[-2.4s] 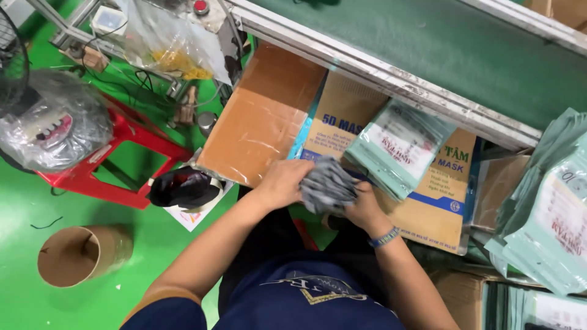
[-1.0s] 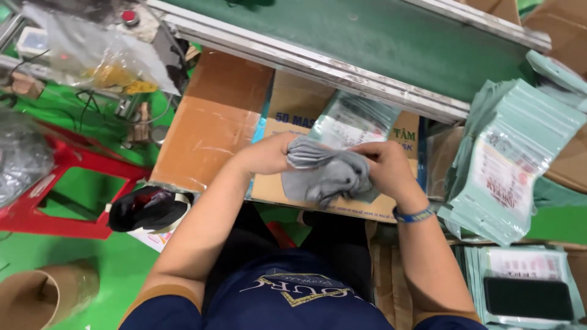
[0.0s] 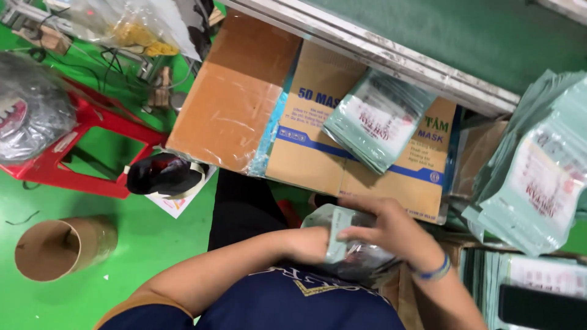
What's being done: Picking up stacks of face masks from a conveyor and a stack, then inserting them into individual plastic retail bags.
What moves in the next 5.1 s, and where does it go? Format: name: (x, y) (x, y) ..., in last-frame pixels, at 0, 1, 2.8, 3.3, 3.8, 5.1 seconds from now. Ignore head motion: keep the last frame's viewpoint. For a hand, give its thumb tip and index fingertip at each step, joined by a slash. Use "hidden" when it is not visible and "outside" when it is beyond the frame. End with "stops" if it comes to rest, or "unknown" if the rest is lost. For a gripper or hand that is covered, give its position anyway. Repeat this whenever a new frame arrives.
stack of grey face masks: (356, 252) (359, 229) hidden hidden hidden hidden
stack of grey face masks: hidden hidden outside (381, 90) (290, 157) (336, 196)
mint-green plastic retail bag: (350, 243) (361, 222) hidden hidden hidden hidden
left hand: (350, 261)/(351, 253) (328, 210)/(325, 205) outside (361, 112)/(361, 60) (283, 177)/(290, 131) (335, 198)/(340, 169)
right hand: (344, 234)/(342, 201) (395, 214)/(388, 205) unknown

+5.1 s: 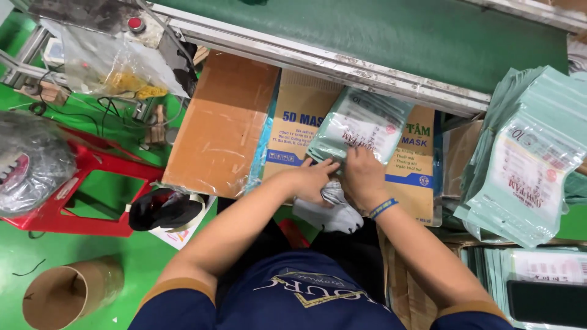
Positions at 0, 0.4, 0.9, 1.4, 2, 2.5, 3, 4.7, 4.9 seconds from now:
stack of grey face masks: (330, 209) (335, 192) (320, 163) (353, 159) (342, 226) (340, 239) (344, 219) hidden hidden
stack of grey face masks: outside outside outside outside hidden hidden hidden outside (316, 42)
mint-green plastic retail bag: (361, 130) (362, 135) (398, 156) (355, 155) (339, 218) (339, 230) (342, 211) hidden hidden
left hand: (329, 211)/(332, 183) (325, 194)/(334, 182) (324, 157)/(325, 145) (328, 170)/(336, 161) (326, 211)/(321, 186) (312, 216)/(310, 209) (328, 203)/(322, 195) outside (310, 29)/(304, 10)
right hand: (350, 167)/(350, 160) (362, 153)/(354, 151) (334, 167)/(339, 139) (334, 186)/(337, 159) (350, 209)/(346, 202) (378, 207)/(368, 199) (372, 199)/(363, 190) (374, 180)/(371, 183) (333, 146)/(363, 101)

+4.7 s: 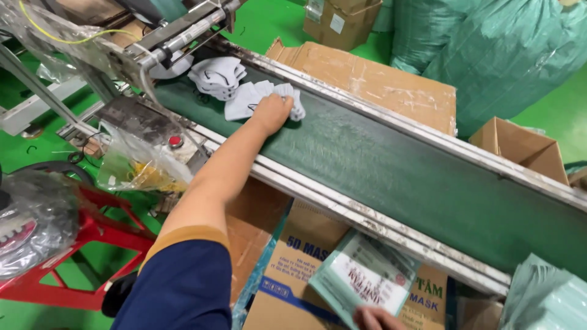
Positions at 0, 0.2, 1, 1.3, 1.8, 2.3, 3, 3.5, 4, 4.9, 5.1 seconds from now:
stack of grey face masks: (263, 101) (329, 171) (268, 312) (276, 325) outside outside (311, 303) (346, 297) outside (480, 215) (451, 213)
stack of grey face masks: (217, 76) (217, 76) (217, 76) (217, 76) (217, 76) (217, 76) (217, 76) (217, 76) (217, 76) (217, 76) (270, 94)
mint-green plastic retail bag: (365, 278) (365, 278) (365, 278) (365, 278) (365, 278) (357, 274) (364, 329) (335, 302) outside (468, 209) (441, 211)
left hand: (284, 108)/(287, 100) (324, 159)/(321, 141) (256, 299)/(273, 271) (272, 301)/(279, 275) outside outside/(331, 319) (305, 303)/(310, 286) (308, 311)/(321, 309) outside (416, 178)/(409, 147) (314, 109)/(298, 80)
right hand: (367, 311)/(364, 312) (324, 286)/(362, 247) (275, 321)/(283, 291) (284, 328)/(287, 289) outside/(309, 316) (348, 299)/(350, 290) (351, 298)/(348, 287) outside/(303, 322) outside outside/(440, 326) (430, 327)/(423, 325)

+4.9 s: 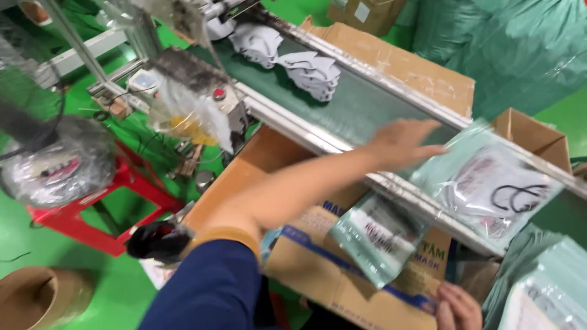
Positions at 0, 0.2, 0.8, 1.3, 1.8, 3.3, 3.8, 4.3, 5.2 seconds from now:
stack of grey face masks: (495, 191) (509, 245) stops
stack of grey face masks: (312, 74) (313, 65) (334, 87) (348, 253) (297, 255) (266, 223) (314, 311) (326, 267) outside
mint-green plastic retail bag: (486, 183) (508, 245) stops
mint-green plastic retail bag: (379, 237) (379, 237) (379, 237) (379, 237) (379, 237) (379, 237) (367, 239) (373, 280) (329, 328)
left hand: (443, 151)/(439, 124) (347, 87)/(335, 57) (314, 98)/(338, 78) (311, 250)/(327, 183) (290, 268)/(300, 226) (253, 225)/(257, 197) (317, 312)/(333, 283) (319, 254)/(331, 240) (321, 329)/(322, 311)
right hand: (448, 303)/(445, 292) (428, 303)/(421, 302) (364, 255)/(364, 250) (337, 269)/(342, 255) (297, 266)/(308, 245) (350, 260)/(350, 254) (348, 262)/(351, 250) (366, 255)/(358, 244) (325, 318)/(330, 301)

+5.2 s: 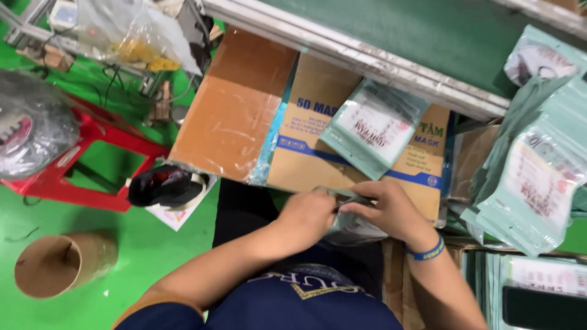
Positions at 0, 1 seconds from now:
left hand: (343, 223)/(341, 209) (336, 209)/(334, 206)
right hand: (344, 211)/(347, 196) (375, 206)/(372, 197)

